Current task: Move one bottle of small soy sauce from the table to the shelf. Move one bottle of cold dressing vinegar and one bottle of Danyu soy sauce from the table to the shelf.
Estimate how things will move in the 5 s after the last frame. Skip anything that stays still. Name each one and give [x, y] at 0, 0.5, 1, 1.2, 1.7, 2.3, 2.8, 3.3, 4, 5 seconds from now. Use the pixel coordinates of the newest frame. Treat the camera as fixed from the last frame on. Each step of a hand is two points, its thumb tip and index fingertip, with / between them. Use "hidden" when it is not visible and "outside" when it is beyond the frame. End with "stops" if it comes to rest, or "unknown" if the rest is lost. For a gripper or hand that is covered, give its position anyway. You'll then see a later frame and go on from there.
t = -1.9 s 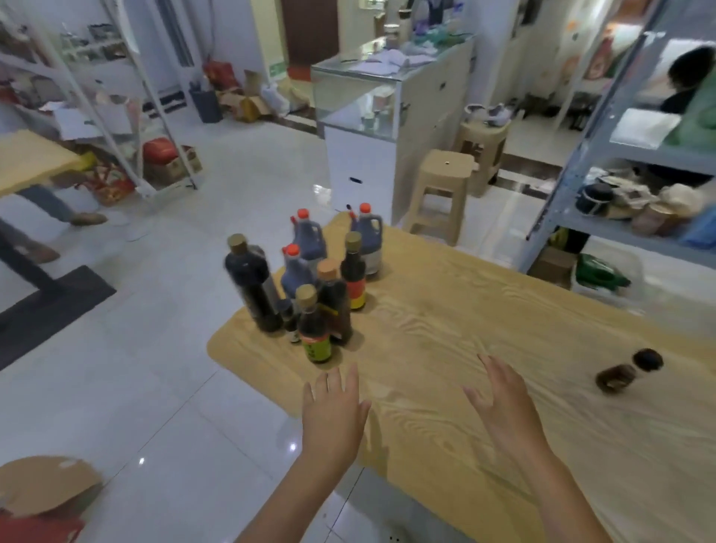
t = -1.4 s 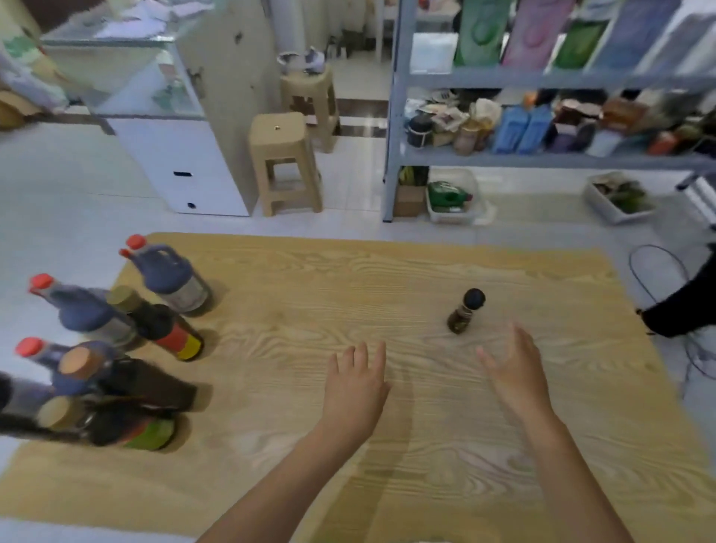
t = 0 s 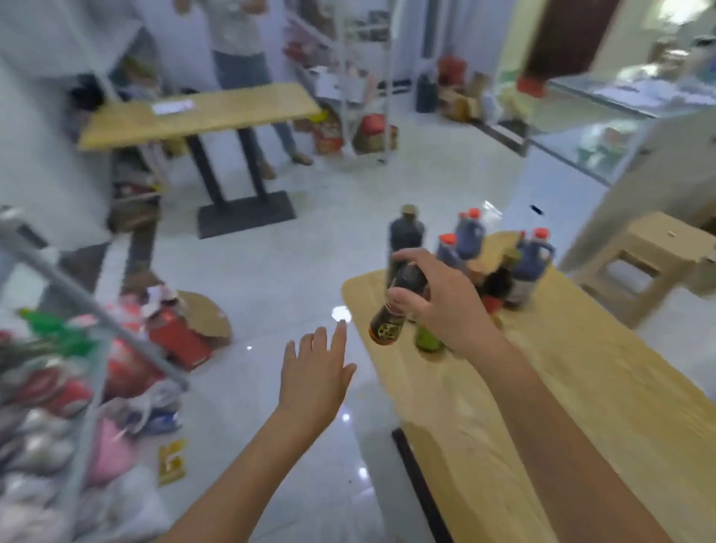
small black-capped bottle with black and gold label: [395, 308] outside outside outside outside outside outside stops
green-label cold dressing vinegar bottle: [428, 337] [428, 337] [428, 337] [428, 337] [428, 337] [428, 337] [428, 337] [428, 337] [428, 337] [442, 319]
left hand: [355, 356]/[342, 312] outside unknown
right hand: [391, 292]/[392, 259] outside unknown

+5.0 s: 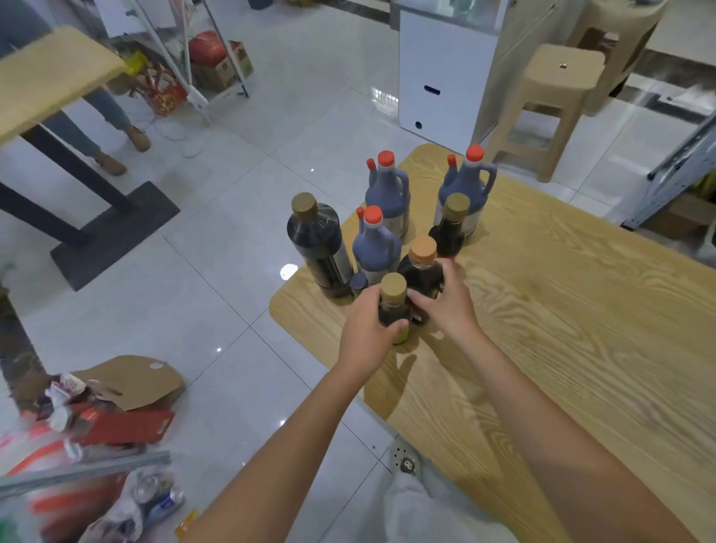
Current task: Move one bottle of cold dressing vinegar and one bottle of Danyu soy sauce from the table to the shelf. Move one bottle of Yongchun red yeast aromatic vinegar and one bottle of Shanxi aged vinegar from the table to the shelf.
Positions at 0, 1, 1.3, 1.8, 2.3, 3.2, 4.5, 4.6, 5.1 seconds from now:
green-label cold dressing vinegar bottle: [393, 310] [227, 423] outside hidden hidden hidden hidden hidden hidden
Danyu bottle with red label and orange cap: [422, 278] [278, 409] outside hidden hidden hidden hidden hidden hidden
left hand: [410, 319]/[395, 286] [253, 388]/[236, 380] outside unknown
right hand: [406, 291]/[424, 265] [299, 397]/[303, 361] [42, 462]/[34, 423] unknown

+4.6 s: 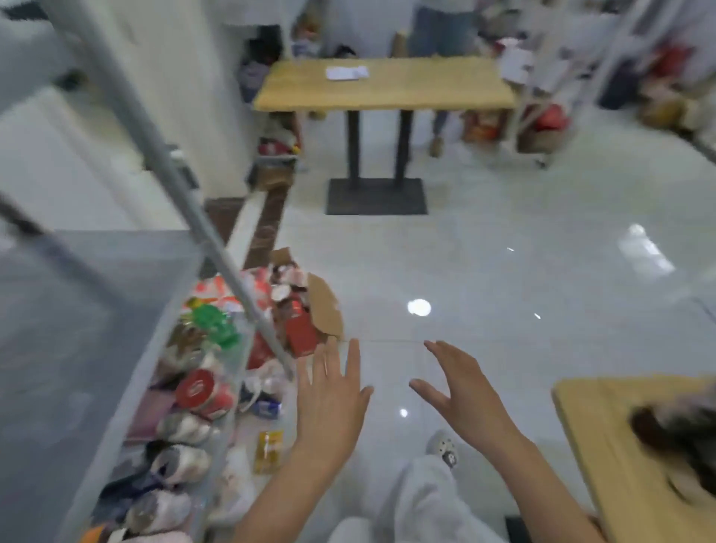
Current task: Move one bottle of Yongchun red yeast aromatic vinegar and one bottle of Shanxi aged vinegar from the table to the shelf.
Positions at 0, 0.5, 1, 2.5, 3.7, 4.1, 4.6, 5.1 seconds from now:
tall dark Yongchun vinegar bottle: [677, 425] [677, 425] [677, 425] [512, 272] hidden hidden hidden hidden
Shanxi aged vinegar jug with red cap: outside outside outside [631, 300] outside outside outside outside
left hand: [369, 402]/[348, 350] [659, 490]/[659, 424] outside/[710, 377] [575, 285]/[525, 245] unknown
right hand: [411, 378]/[425, 336] outside outside [680, 258]/[696, 285] outside outside outside outside

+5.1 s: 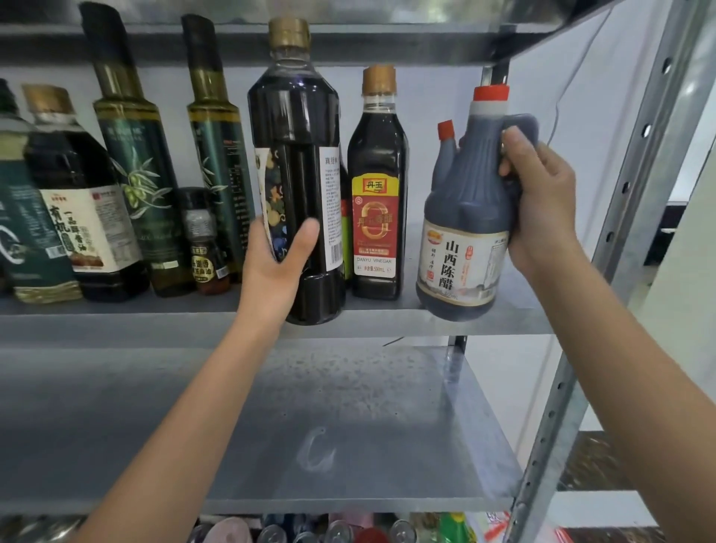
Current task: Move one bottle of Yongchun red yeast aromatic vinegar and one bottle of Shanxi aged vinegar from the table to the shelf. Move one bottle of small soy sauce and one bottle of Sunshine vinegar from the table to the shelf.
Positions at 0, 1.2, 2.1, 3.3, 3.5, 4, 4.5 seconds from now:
Shanxi aged vinegar jug with red cap: [468, 213] [435, 208] [425, 204] [417, 164] stops
left hand: [320, 217]/[294, 202] [337, 231]/[284, 213] [334, 222]/[281, 199] [339, 470]/[332, 409] outside/[339, 517] unknown
right hand: [496, 138]/[504, 168] [418, 240]/[450, 209] [405, 230]/[449, 205] [400, 457]/[436, 422] outside unknown

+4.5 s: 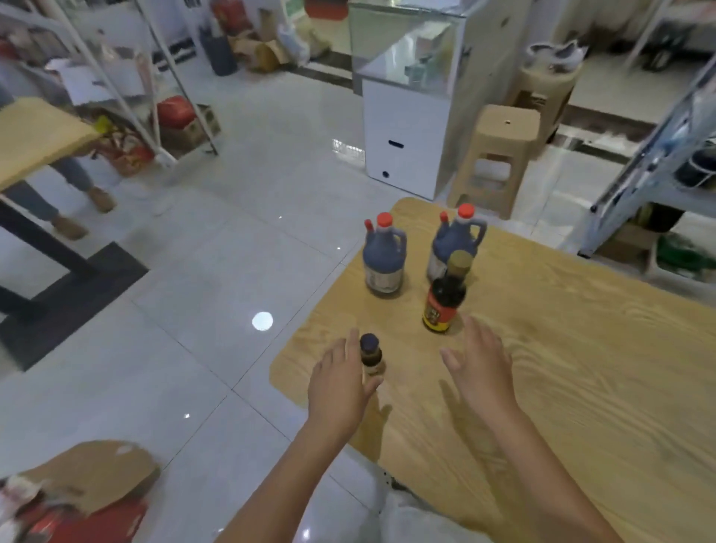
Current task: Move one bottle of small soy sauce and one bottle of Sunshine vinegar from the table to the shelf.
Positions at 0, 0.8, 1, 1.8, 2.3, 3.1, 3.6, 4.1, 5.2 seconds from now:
small dark bottle with white label: [371, 355] [350, 354] [292, 353] hidden hidden hidden hidden hidden hidden
Sunshine vinegar bottle with red and yellow label: [445, 294] [426, 304] [362, 318] hidden hidden hidden hidden hidden hidden
left hand: [382, 368]/[354, 320] [347, 346]/[342, 332] [285, 351]/[277, 337] unknown
right hand: [442, 342]/[464, 310] [406, 314]/[432, 286] [344, 335]/[363, 301] unknown

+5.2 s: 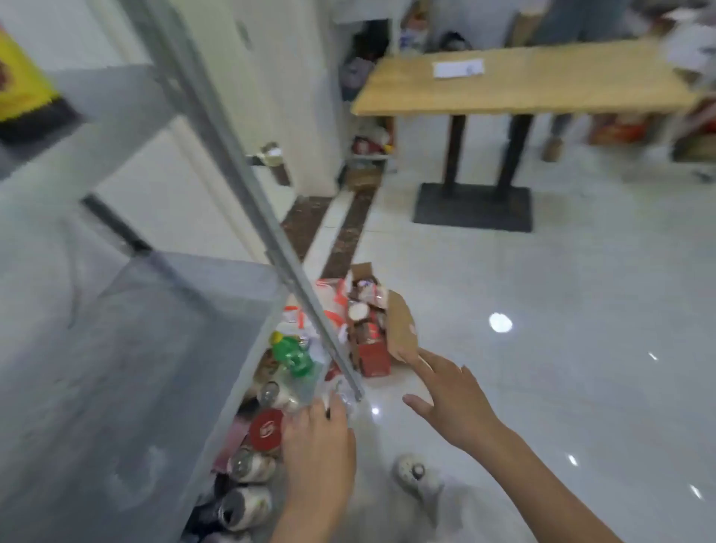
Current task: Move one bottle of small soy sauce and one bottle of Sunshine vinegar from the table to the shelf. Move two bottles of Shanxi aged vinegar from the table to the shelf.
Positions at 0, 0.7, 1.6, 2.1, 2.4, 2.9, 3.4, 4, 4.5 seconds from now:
Shanxi aged vinegar jug with red cap: hidden outside outside outside outside outside outside [361, 530] outside
Shanxi aged vinegar jug with red cap: hidden outside outside outside hidden outside outside outside [218, 511]
left hand: [345, 468]/[333, 425] outside unknown
right hand: [403, 391]/[401, 344] outside unknown

